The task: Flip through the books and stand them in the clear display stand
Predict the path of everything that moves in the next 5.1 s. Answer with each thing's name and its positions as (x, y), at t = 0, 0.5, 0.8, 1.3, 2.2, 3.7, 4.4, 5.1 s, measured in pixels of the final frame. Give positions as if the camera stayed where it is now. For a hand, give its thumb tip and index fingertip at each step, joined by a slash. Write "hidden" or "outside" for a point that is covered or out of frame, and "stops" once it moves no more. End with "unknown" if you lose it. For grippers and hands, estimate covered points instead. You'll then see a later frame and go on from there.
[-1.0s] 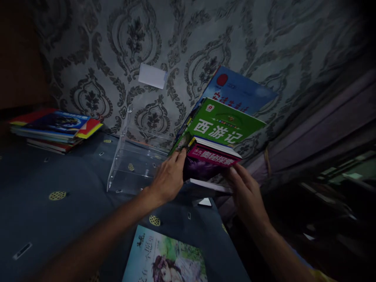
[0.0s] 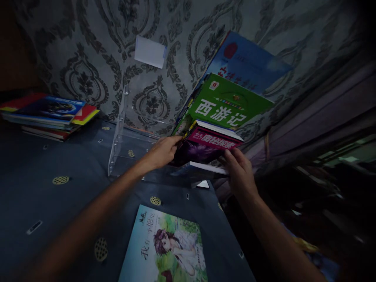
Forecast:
pastel book with a girl on the cover: (165, 250) (165, 250) (163, 253) (164, 253) (173, 248) (170, 244) (171, 240) (170, 239)
left hand: (174, 147)/(187, 142) (156, 172)/(166, 172) (148, 220)/(155, 208) (145, 227)/(153, 214) (169, 233)/(175, 221) (177, 219)/(185, 210) outside (153, 209)/(161, 205)
right hand: (225, 148)/(220, 145) (239, 182)/(231, 175) (182, 251)/(170, 234) (174, 239)/(168, 213) (204, 279)/(192, 263) (197, 213)/(187, 194) (191, 214)/(185, 196) (155, 246)/(146, 233)

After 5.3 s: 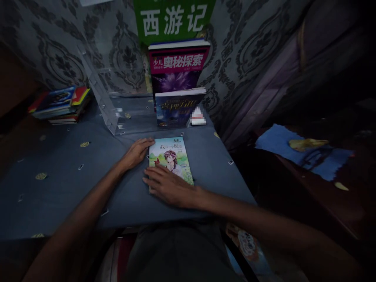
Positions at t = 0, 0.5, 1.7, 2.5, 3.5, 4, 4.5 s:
pastel book with a girl on the cover: (170, 164) (171, 166) (171, 167) (171, 167) (165, 161) (137, 138) (108, 31)
left hand: (148, 146)/(157, 144) (154, 150)/(156, 143) (152, 150)/(156, 143) (152, 149)/(155, 142) (154, 146)/(158, 146) (117, 128)/(125, 124) (60, 27)/(61, 4)
right hand: (148, 190)/(141, 182) (169, 153)/(171, 140) (177, 166)/(178, 149) (175, 146)/(173, 136) (179, 149)/(179, 137) (154, 131)/(158, 133) (148, 28)/(144, 27)

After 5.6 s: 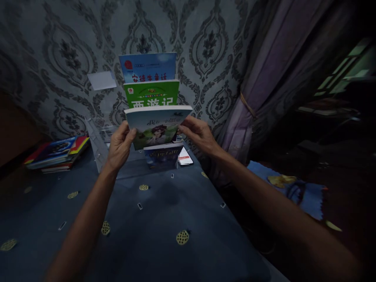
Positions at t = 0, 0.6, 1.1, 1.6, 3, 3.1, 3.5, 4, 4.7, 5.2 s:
pastel book with a girl on the cover: (157, 130) (164, 144) (163, 146) (161, 141) hidden hidden hidden hidden hidden hidden
blue book with Earth on the cover: (55, 149) (55, 149) (55, 149) (55, 149) (56, 148) (56, 148) (57, 147) (57, 157) (73, 191) (88, 206)
left hand: (135, 130)/(141, 119) (144, 147)/(153, 140) (155, 157)/(151, 149) (154, 155)/(147, 148) (73, 155)/(62, 152) (73, 155)/(66, 151) (61, 154)/(61, 155) (68, 170)/(66, 156) (85, 194)/(86, 194) (81, 194)/(77, 189)
right hand: (178, 128)/(170, 124) (183, 147)/(177, 149) (174, 151)/(171, 143) (172, 148)/(173, 136) (175, 154)/(184, 138) (179, 156)/(188, 142) (180, 172)/(183, 162) (180, 173)/(181, 165) (179, 175)/(179, 168) (177, 177)/(176, 173)

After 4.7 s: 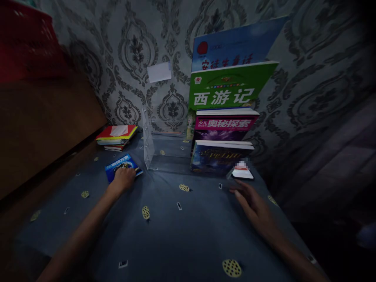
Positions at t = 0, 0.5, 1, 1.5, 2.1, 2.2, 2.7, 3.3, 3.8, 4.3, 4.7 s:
blue book with Earth on the cover: (123, 171) (132, 187) (165, 211) (205, 234) (207, 235) (209, 238) (207, 236) (205, 231) (203, 235) (205, 233) (209, 237)
left hand: (132, 176)/(132, 177) (128, 175)/(125, 169) (150, 196)/(145, 191) (176, 207)/(179, 202) (174, 214)/(185, 204) (173, 213)/(185, 203) (171, 193)/(176, 183) (169, 194)/(175, 187) (175, 203)/(179, 198) (176, 205)/(177, 195) (207, 227)/(213, 217)
right hand: (234, 190)/(232, 181) (232, 193)/(228, 186) (225, 200)/(217, 193) (183, 236)/(175, 214) (207, 237)/(208, 208) (208, 237)/(209, 208) (190, 221)/(188, 202) (165, 245)/(161, 228) (183, 247)/(177, 221) (220, 235)/(218, 210) (244, 226)/(229, 204)

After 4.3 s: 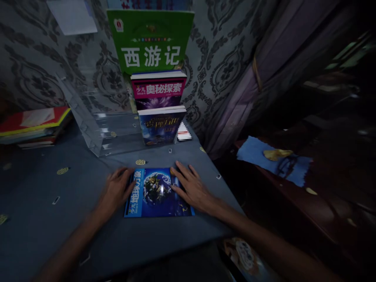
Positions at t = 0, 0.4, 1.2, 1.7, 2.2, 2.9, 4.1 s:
blue book with Earth on the cover: (159, 191) (159, 192) (159, 195) (159, 192) (157, 164) (158, 184) (157, 186)
left hand: (134, 180)/(135, 171) (161, 186)/(166, 176) (155, 220)/(157, 191) (140, 204)/(140, 201) (133, 174)/(133, 159) (136, 182)/(134, 179) (139, 175)/(141, 167)
right hand: (172, 186)/(169, 170) (185, 173)/(176, 161) (176, 203)/(170, 180) (185, 200)/(173, 188) (181, 167)/(179, 169) (161, 157)/(160, 159) (170, 162)/(160, 155)

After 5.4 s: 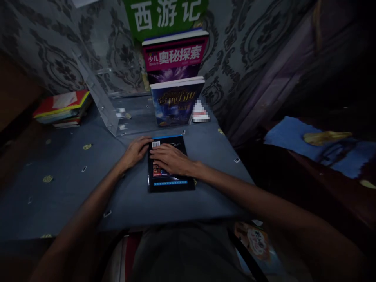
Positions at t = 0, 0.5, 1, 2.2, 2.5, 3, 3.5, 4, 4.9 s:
blue book with Earth on the cover: (170, 163) (169, 163) (169, 162) (172, 163) (170, 161) (160, 133) (83, 65) (140, 44) (175, 73)
left hand: (148, 145)/(154, 141) (148, 146)/(154, 142) (145, 155)/(144, 156) (178, 179)/(188, 166) (164, 179)/(182, 166) (133, 138)/(136, 143) (48, 71)/(71, 94) (106, 54)/(122, 72) (143, 77)/(151, 94)
right hand: (155, 161)/(149, 159) (161, 203)/(150, 198) (191, 178)/(179, 176) (181, 152)/(178, 142) (190, 143)/(183, 149) (186, 134)/(188, 133) (195, 86)/(199, 82) (193, 88)/(194, 93) (190, 92)/(189, 91)

